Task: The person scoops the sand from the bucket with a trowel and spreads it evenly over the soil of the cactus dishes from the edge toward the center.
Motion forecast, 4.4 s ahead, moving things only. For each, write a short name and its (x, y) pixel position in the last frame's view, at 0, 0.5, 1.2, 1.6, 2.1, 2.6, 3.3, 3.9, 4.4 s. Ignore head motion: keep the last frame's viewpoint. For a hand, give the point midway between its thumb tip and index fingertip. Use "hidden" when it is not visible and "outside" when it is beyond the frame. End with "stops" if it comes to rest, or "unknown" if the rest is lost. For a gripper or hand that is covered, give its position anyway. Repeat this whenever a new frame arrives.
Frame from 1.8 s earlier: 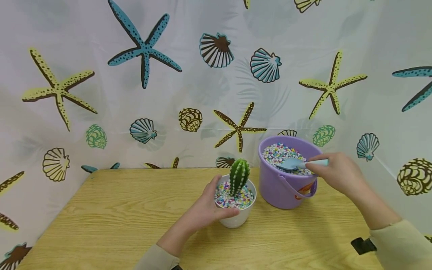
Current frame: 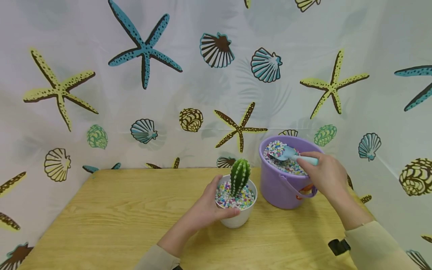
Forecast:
light blue trowel: (292, 155) (295, 155) (302, 160) (303, 163) (303, 164) (304, 164) (303, 166) (294, 175) (287, 181)
right hand: (278, 155) (282, 154) (289, 160) (291, 162) (291, 163) (292, 163) (293, 167) (287, 175) (281, 180)

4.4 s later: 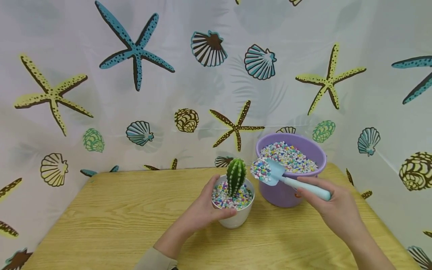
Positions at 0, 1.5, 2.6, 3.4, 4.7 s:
light blue trowel: (284, 179) (269, 191) (267, 191) stops
right hand: (277, 179) (263, 190) (261, 193) (258, 193) (257, 191)

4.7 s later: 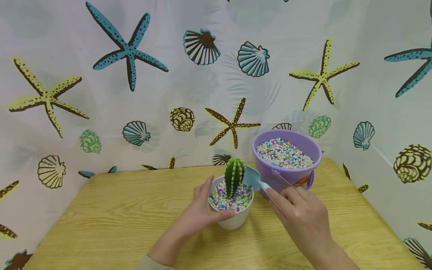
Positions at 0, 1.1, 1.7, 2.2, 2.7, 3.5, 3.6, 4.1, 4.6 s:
light blue trowel: (261, 185) (262, 179) (276, 166) (296, 148) (303, 151) (313, 151) stops
right hand: (252, 188) (256, 185) (269, 172) (286, 159) (292, 158) (300, 151) stops

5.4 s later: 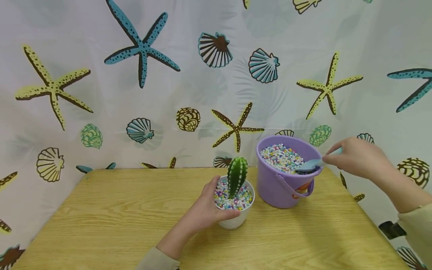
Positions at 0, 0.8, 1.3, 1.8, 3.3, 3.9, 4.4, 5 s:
light blue trowel: (317, 162) (314, 164) (308, 162) (306, 161) (306, 155) (307, 159) (304, 160) (306, 163)
right hand: (303, 157) (300, 160) (293, 159) (291, 158) (295, 154) (297, 159) (296, 161) (295, 163)

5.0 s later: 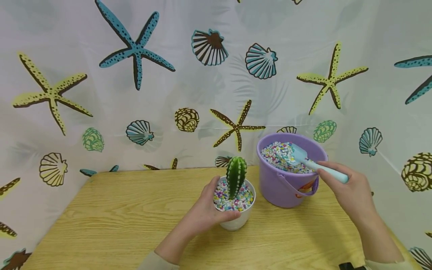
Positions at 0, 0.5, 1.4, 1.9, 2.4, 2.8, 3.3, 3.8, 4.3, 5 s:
light blue trowel: (308, 161) (308, 161) (300, 166) (293, 175) (287, 183) (283, 187) (279, 191) (274, 195) stops
right hand: (297, 162) (297, 162) (292, 167) (287, 176) (281, 182) (277, 185) (273, 188) (267, 193) stops

